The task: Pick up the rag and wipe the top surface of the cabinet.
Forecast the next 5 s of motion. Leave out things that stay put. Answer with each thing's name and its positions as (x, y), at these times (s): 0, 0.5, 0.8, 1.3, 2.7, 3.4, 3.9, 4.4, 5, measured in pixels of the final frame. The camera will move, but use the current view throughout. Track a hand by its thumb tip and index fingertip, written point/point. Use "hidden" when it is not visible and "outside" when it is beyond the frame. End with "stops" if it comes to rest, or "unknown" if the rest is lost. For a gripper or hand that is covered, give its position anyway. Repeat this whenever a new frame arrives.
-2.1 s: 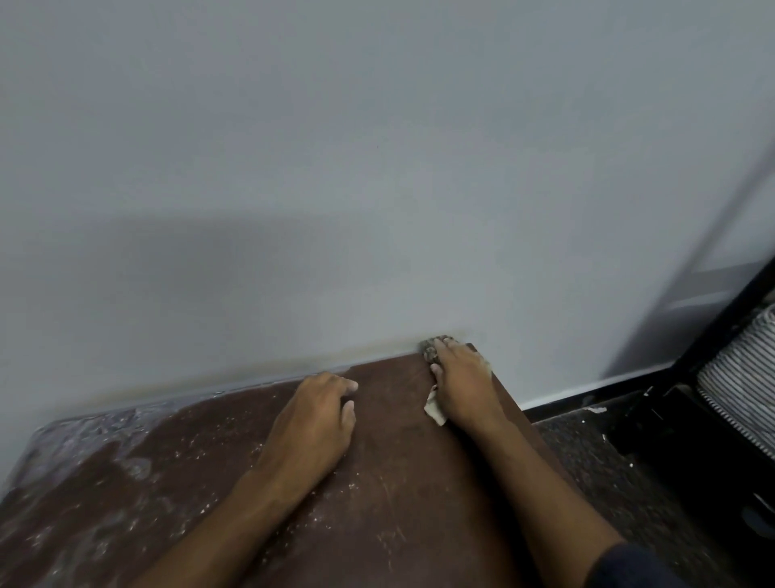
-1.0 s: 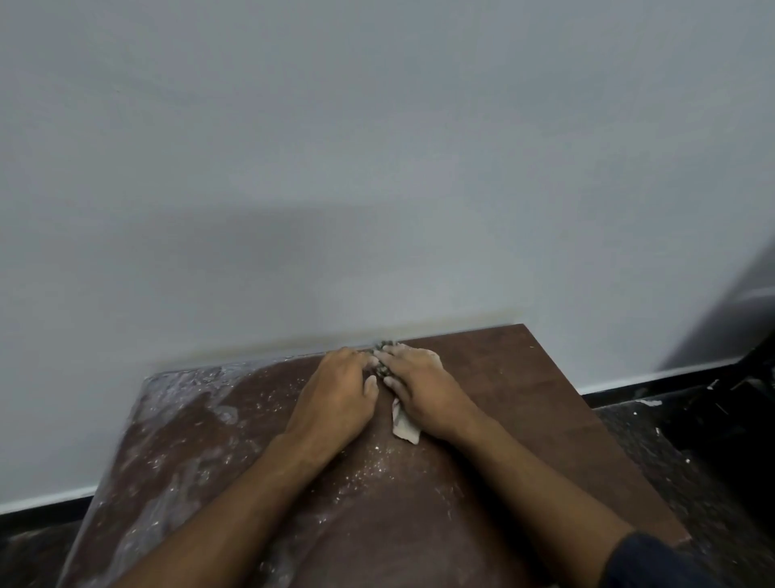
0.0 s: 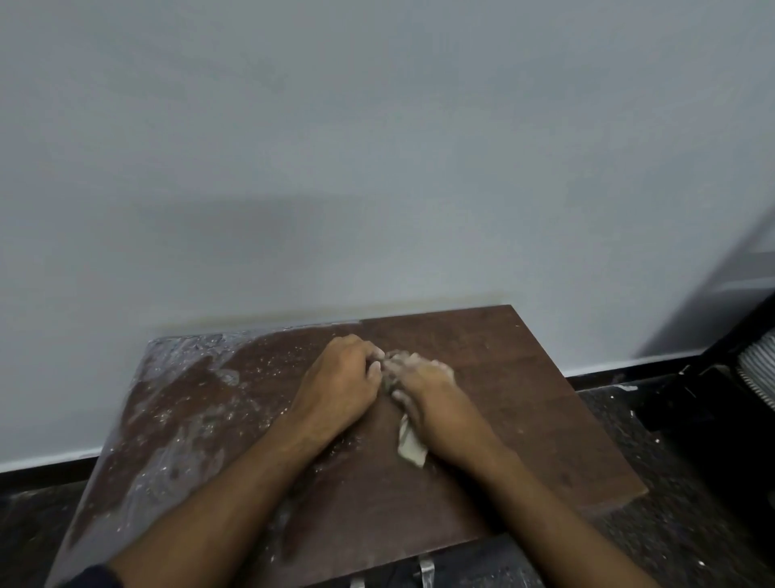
green and beige checked rag: (395, 376) (442, 381) (426, 444) (435, 425) (420, 454) (345, 436) (328, 485) (357, 337) (322, 338)
left hand: (379, 358)/(384, 351) (389, 410)/(396, 394) (382, 438)/(388, 420) (389, 446)/(394, 424) (407, 445)/(413, 422) (320, 505)/(326, 478) (305, 473)/(310, 449) (328, 414)/(331, 394) (315, 376)/(315, 352)
right hand: (397, 392)/(384, 367) (450, 396)/(443, 362) (442, 463)/(424, 421) (448, 445)/(432, 406) (420, 474)/(407, 430) (351, 446)/(341, 405) (331, 504)/(307, 461) (361, 342)/(356, 317) (330, 348)/(320, 321)

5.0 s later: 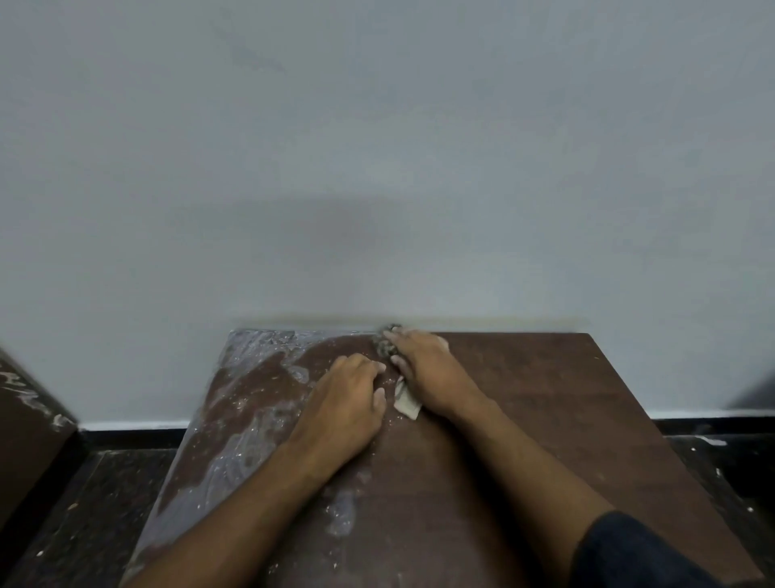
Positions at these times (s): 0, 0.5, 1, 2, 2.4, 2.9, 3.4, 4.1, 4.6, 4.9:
green and beige checked rag: (389, 347) (387, 422) (415, 417) (385, 353) (346, 350) (338, 379) (338, 385) (406, 339) (377, 359) (350, 402)
left hand: (385, 385)/(385, 361) (374, 399)/(376, 374) (377, 411)/(379, 387) (365, 382)/(368, 360) (333, 375)/(335, 354) (320, 384)/(322, 362) (320, 383)/(323, 360) (307, 370)/(310, 348) (330, 381)/(331, 359) (333, 392)/(337, 368)
right hand: (396, 357)/(388, 330) (393, 436)/(377, 400) (429, 437)/(412, 400) (390, 366)/(385, 334) (347, 362)/(343, 330) (351, 397)/(338, 361) (349, 401)/(341, 365) (414, 352)/(410, 326) (387, 376)/(381, 344) (353, 420)/(341, 383)

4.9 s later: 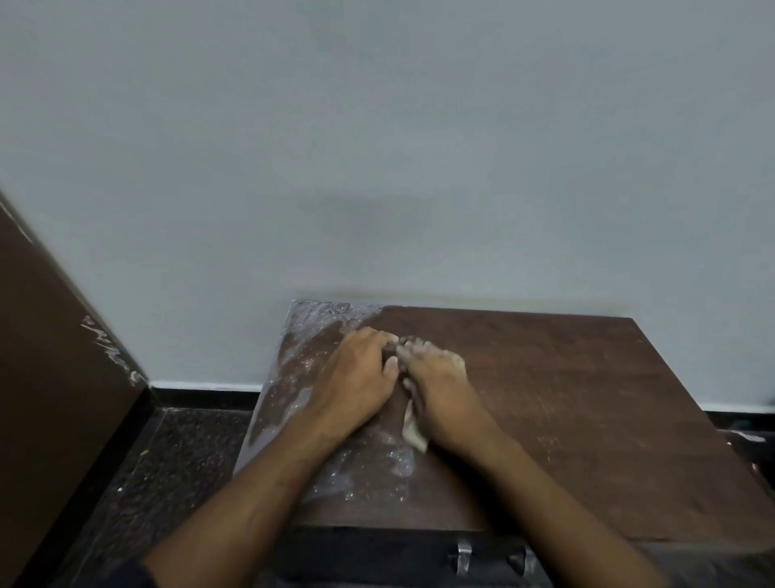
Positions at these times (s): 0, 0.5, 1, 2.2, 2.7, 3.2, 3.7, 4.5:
green and beige checked rag: (406, 367) (401, 440) (428, 438) (326, 462) (321, 469) (248, 497) (294, 436) (347, 339)
left hand: (395, 355)/(396, 335) (387, 414)/(395, 402) (378, 459)/(382, 435) (259, 450)/(256, 429) (213, 460)/(220, 435) (202, 441)/(210, 424) (257, 423)/(255, 400) (299, 360)/(293, 344)
right hand: (409, 383)/(397, 350) (390, 451)/(375, 411) (445, 458)/(430, 414) (346, 475)/(326, 433) (339, 498)/(318, 453) (269, 531)/(247, 481) (303, 469)/(291, 430) (352, 355)/(343, 328)

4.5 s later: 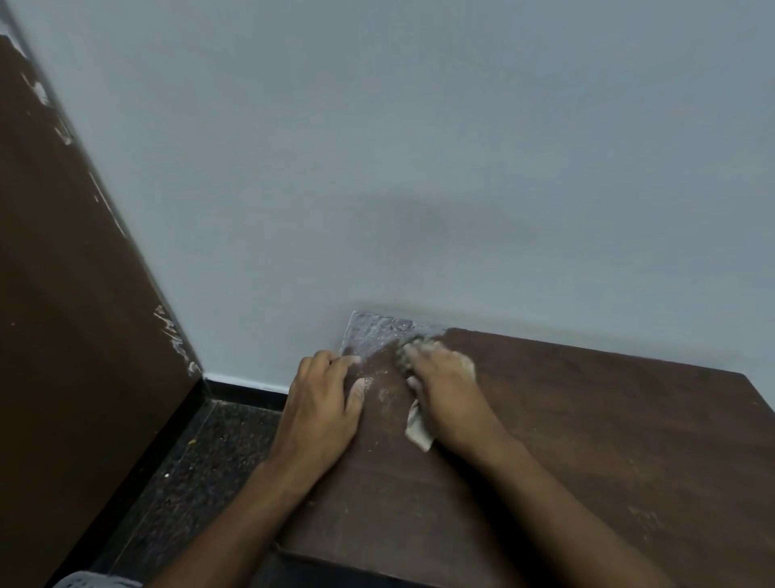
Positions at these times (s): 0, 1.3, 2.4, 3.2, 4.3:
green and beige checked rag: (409, 360) (380, 324) (317, 394) (308, 494) (370, 440)
left hand: (362, 379)/(356, 360) (338, 366)/(343, 344) (282, 363)/(296, 352) (291, 418)/(305, 402) (318, 391)/(325, 375)
right hand: (413, 378)/(406, 347) (379, 331)/(384, 310) (325, 403)/(312, 372) (315, 512)/(298, 473) (391, 411)/(421, 391)

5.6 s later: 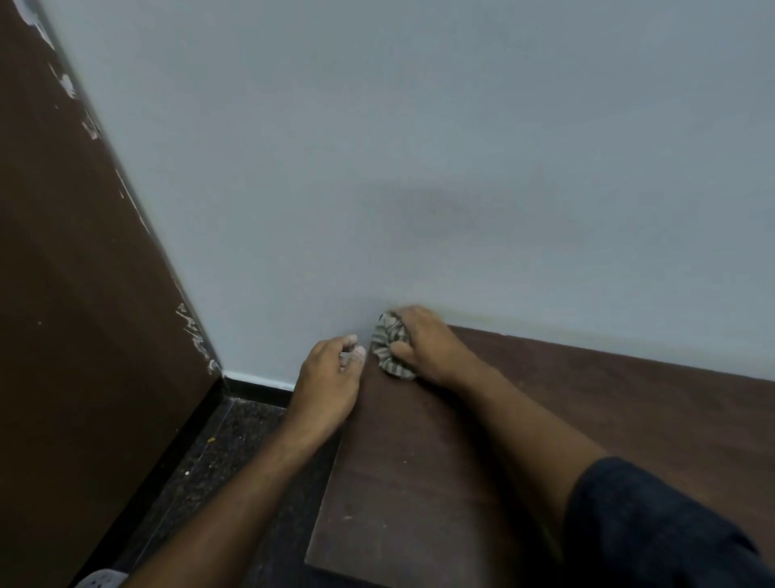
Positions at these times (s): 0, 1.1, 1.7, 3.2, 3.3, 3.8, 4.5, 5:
green and beige checked rag: (391, 343) (462, 453) (426, 547) (606, 404) (656, 391) outside (566, 506) (489, 578)
left hand: (358, 345)/(355, 332) (322, 443)/(324, 423) (357, 461)/(365, 434) (624, 392)/(600, 374) (642, 397)/(624, 372) (731, 454)/(711, 422) (545, 542)/(546, 506) outside
right hand: (393, 348)/(395, 320) (454, 454)/(464, 405) (413, 563)/(424, 491) (600, 392)/(597, 376) (654, 384)/(666, 364) outside (525, 542)/(522, 499) outside/(476, 561)

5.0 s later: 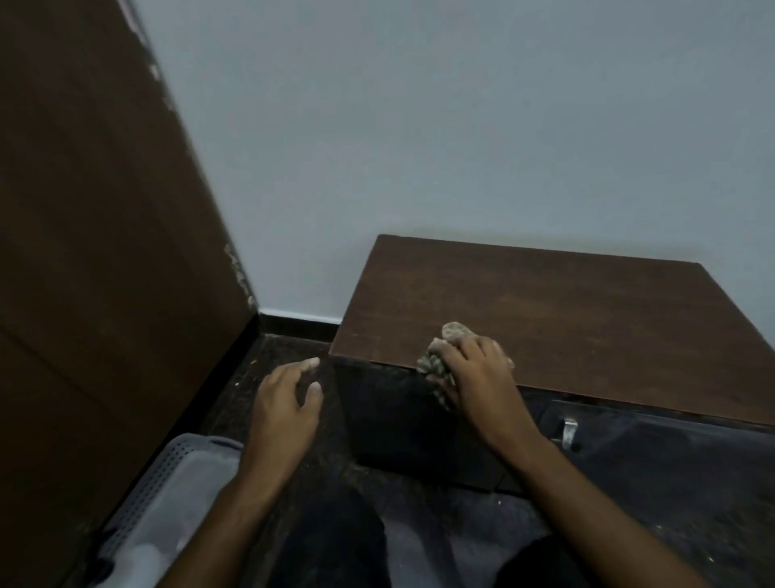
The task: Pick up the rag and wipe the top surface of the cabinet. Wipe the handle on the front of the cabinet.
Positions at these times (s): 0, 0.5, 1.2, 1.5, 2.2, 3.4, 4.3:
green and beige checked rag: (441, 359) (323, 340) (476, 370) (588, 392) outside (628, 405) (503, 518)
left hand: (314, 385)/(317, 360) (307, 373)/(305, 346) (439, 385)/(439, 366) (508, 388)/(507, 385) (673, 415)/(666, 413) (483, 397)/(481, 390) (501, 452)/(505, 468)
right hand: (431, 379)/(433, 351) (328, 357)/(320, 340) (476, 382)/(475, 357) (578, 399)/(577, 371) (754, 427)/(748, 394) (617, 406)/(618, 385) (506, 495)/(501, 500)

